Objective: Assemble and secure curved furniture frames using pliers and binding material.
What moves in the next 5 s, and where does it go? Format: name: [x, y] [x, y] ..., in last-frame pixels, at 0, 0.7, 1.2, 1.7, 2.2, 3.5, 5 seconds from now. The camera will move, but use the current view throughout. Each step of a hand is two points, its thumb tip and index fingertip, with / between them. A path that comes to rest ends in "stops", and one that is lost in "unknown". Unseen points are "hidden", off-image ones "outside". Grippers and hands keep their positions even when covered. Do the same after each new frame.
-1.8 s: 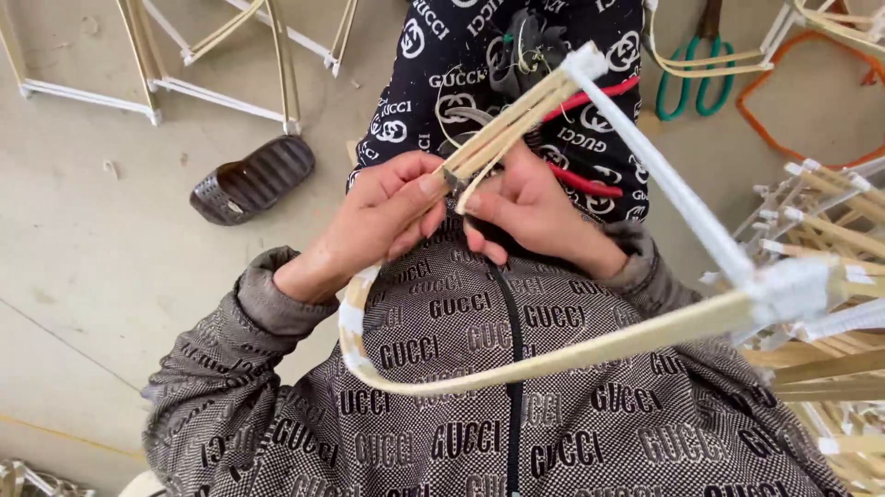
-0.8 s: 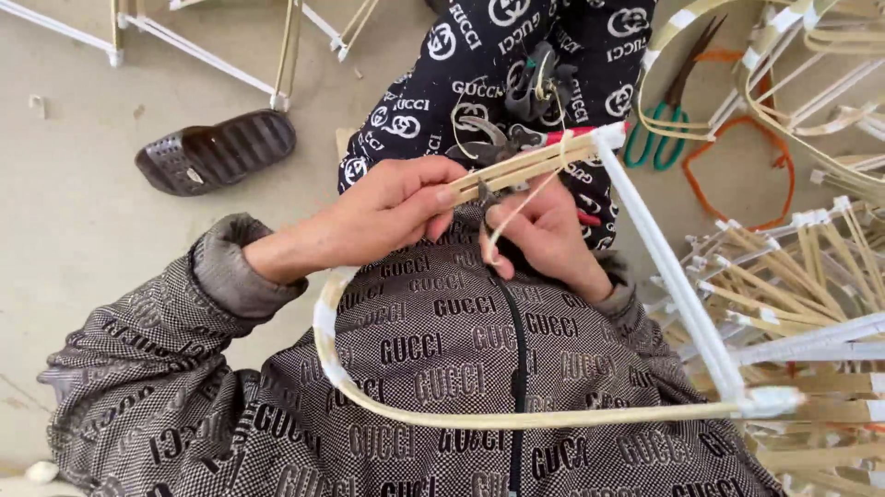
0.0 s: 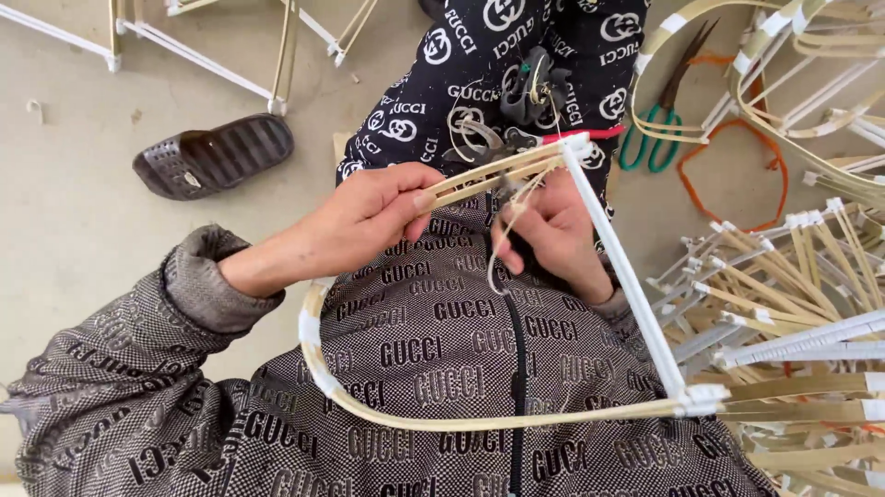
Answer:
curved bamboo frame with white bindings: [505, 421] [510, 392] [476, 178] [438, 118] [404, 56] [566, 139] [590, 162]
knife with wooden handle: [514, 214] [537, 227] [523, 198] [560, 71] hidden hidden [542, 230]
left hand: [426, 199]/[450, 205] [408, 215]/[430, 222] [405, 155]/[430, 155] [415, 105]/[440, 105] outside [409, 68]/outside [478, 64]/[520, 59]
right hand: [516, 202]/[515, 183] [531, 182]/[520, 169] [490, 195]/[532, 109] [540, 73]/outside unknown

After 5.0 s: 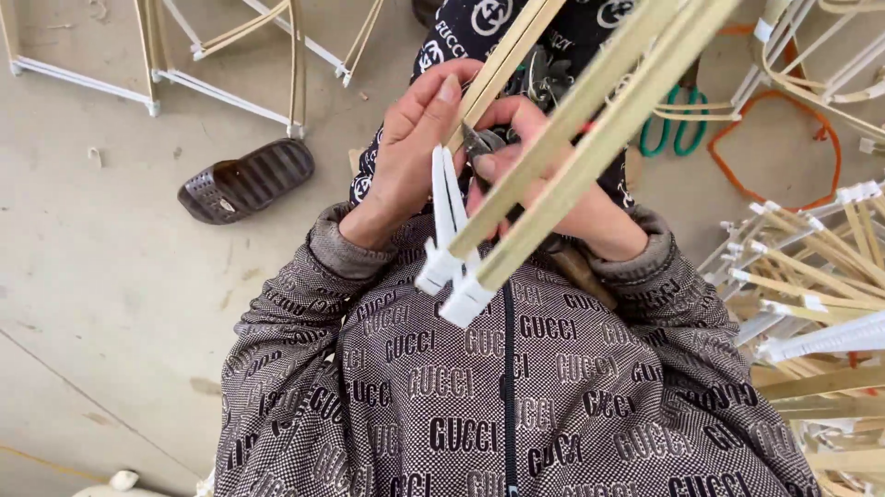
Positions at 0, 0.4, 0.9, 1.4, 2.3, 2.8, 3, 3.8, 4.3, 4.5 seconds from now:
curved bamboo frame with white bindings: [567, 152] [598, 161] [614, 192] [623, 196] [634, 202] [628, 195] [622, 193] [502, 92] stops
knife with wooden handle: [532, 221] [522, 229] [506, 216] [580, 175] [498, 224] [503, 221] [491, 222] [514, 222] [520, 225] [522, 227]
left hand: [449, 85]/[486, 75] [458, 84]/[501, 83] [434, 106]/[462, 103] [430, 117]/[459, 121] [438, 114]/[467, 112] [436, 110]/[463, 107] [445, 104]/[473, 100] [447, 111]/[455, 99] [442, 114]/[455, 106] [442, 120]/[450, 102]
right hand: [487, 159]/[492, 127] [482, 176]/[488, 114] [506, 156]/[508, 98] [555, 129]/[554, 104] [481, 172]/[475, 130] [472, 176]/[468, 135] [464, 178]/[464, 135] [501, 164]/[477, 151] [506, 163]/[488, 143] [506, 165]/[491, 140]

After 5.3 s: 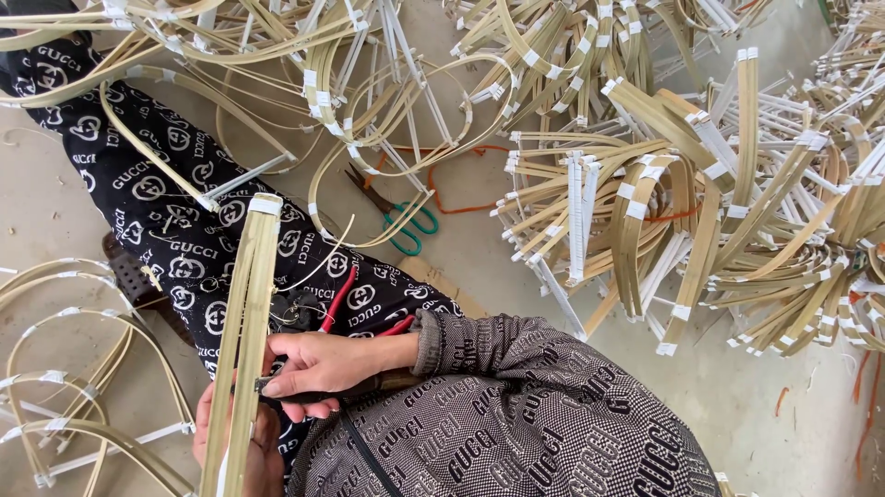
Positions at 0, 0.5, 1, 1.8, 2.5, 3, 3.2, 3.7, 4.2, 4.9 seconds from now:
left hand: [230, 389]/[231, 375] [228, 390]/[235, 374] [228, 391]/[237, 373] [222, 392]/[239, 371] [222, 397]/[236, 375] [222, 392]/[240, 371] [228, 392]/[241, 369] [227, 393]/[242, 374] [226, 393]/[248, 372] [230, 392]/[253, 372]

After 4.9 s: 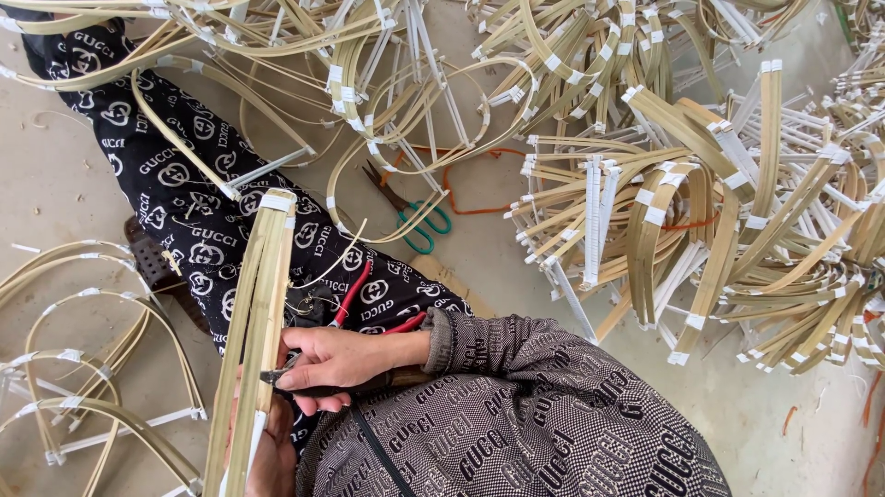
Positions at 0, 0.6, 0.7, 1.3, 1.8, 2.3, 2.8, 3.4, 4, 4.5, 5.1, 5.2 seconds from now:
curved bamboo frame with white bindings: [254, 342] [281, 335] [344, 319] [363, 335] [419, 360] [351, 347] [354, 382] [357, 426] [335, 436] [328, 431] [351, 443] [341, 437]
knife with wooden handle: [351, 388] [371, 381] [374, 369] [328, 340] [348, 374] [327, 382] [352, 350] [333, 379] [336, 363] [336, 359] [311, 363] [341, 358]
left hand: [236, 382]/[260, 364] [271, 371]/[280, 347] [261, 362]/[274, 337] [253, 393]/[270, 364] [256, 401]/[273, 370] [255, 404]/[274, 377] [258, 440]/[279, 410] [286, 402]/[295, 374] [280, 423]/[296, 397] [280, 417]/[290, 390] [279, 427]/[290, 401] [282, 426]/[291, 400]
right hand: [286, 378]/[274, 373] [299, 376]/[284, 370] [296, 379]/[268, 362] [281, 332]/[272, 317] [293, 368]/[280, 353] [285, 373]/[268, 347] [288, 349]/[281, 332] [300, 379]/[289, 356] [298, 362]/[290, 361] [298, 357]/[291, 365] [301, 357]/[305, 361] [304, 353]/[305, 360]

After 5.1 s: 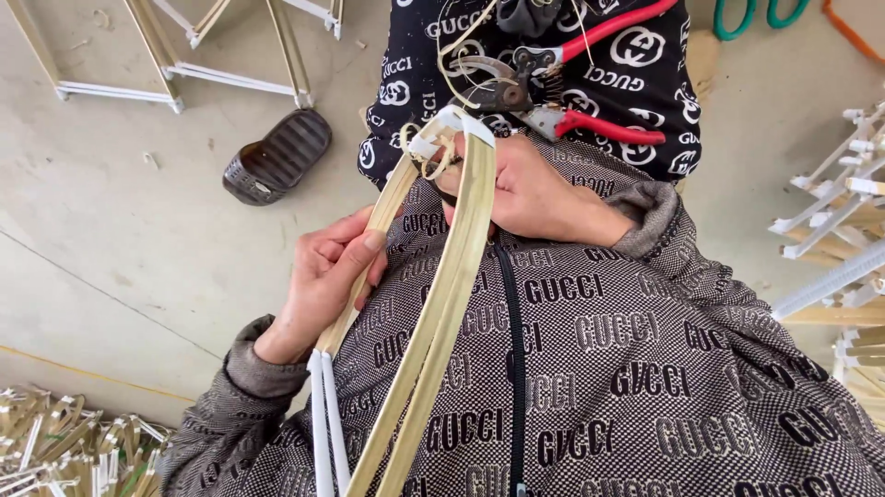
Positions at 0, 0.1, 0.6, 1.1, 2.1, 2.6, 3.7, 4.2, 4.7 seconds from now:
curved bamboo frame with white bindings: [436, 304] [429, 289] [460, 248] [334, 261] [341, 285] [442, 272] [532, 272] [369, 248] [446, 261]
knife with wooden handle: [449, 197] [484, 218] [450, 171] [446, 161] [537, 237] [549, 291] [491, 235] [519, 238] [529, 246]
left hand: [377, 237]/[397, 207] [380, 236]/[398, 206] [385, 214]/[413, 189] [345, 200]/[377, 173] [357, 170]/[379, 130] [372, 186]/[398, 160] [384, 198]/[409, 168] [380, 207]/[408, 160] [385, 188]/[406, 153]
right hand: [444, 182]/[443, 188] [449, 179]/[444, 186] [439, 193]/[441, 126] [412, 124]/[376, 96] [456, 133]/[439, 133] [400, 213]/[382, 144] [415, 196]/[390, 154] [420, 170]/[397, 123] [417, 185]/[412, 145]

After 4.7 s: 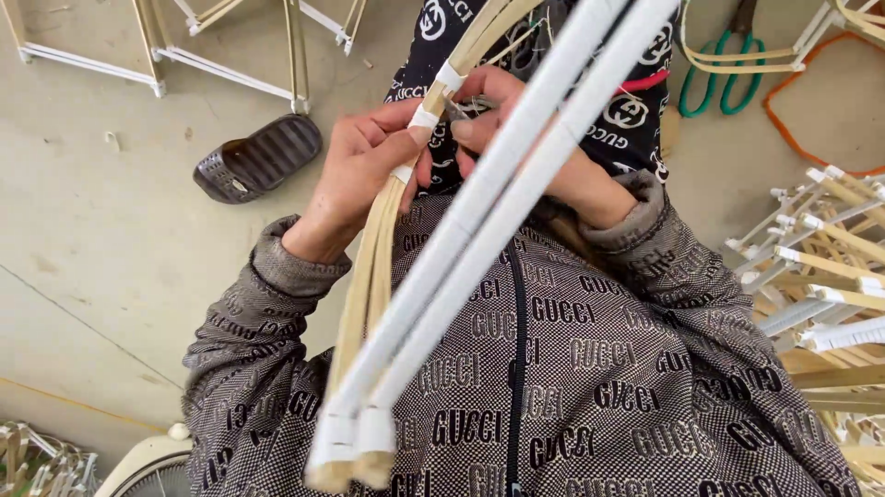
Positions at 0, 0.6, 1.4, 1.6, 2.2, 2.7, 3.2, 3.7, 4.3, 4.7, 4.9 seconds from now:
curved bamboo frame with white bindings: [463, 221] [491, 248] [476, 222] [511, 231] [412, 199] [465, 185] [510, 180] [278, 54] outside outside outside
knife with wooden handle: [550, 214] [497, 177] [542, 210] [502, 188] [533, 207] [550, 215] [548, 211] [514, 160] [533, 114] stops
curved bamboo frame with white bindings: [227, 41] [227, 41] [227, 41] [227, 41] [227, 41] [227, 41] [227, 41] [227, 41] [227, 41] [176, 28] [138, 102]
left hand: [422, 129]/[445, 106] [417, 138]/[439, 119] [419, 137]/[441, 118] [421, 134]/[443, 117] [421, 128]/[445, 117] [420, 144]/[434, 119] [423, 137]/[444, 122] [288, 59]/[291, 29] [300, 27]/outside [201, 30]/outside [172, 138]/[165, 119]
right hand: [456, 133]/[452, 99] [457, 130]/[438, 110] [456, 134]/[441, 112] [451, 139]/[434, 109] [452, 131]/[442, 114] [465, 111]/[468, 62] [458, 128]/[442, 113] [471, 96]/[462, 27] outside [536, 47]/outside [440, 60]/[402, 38]

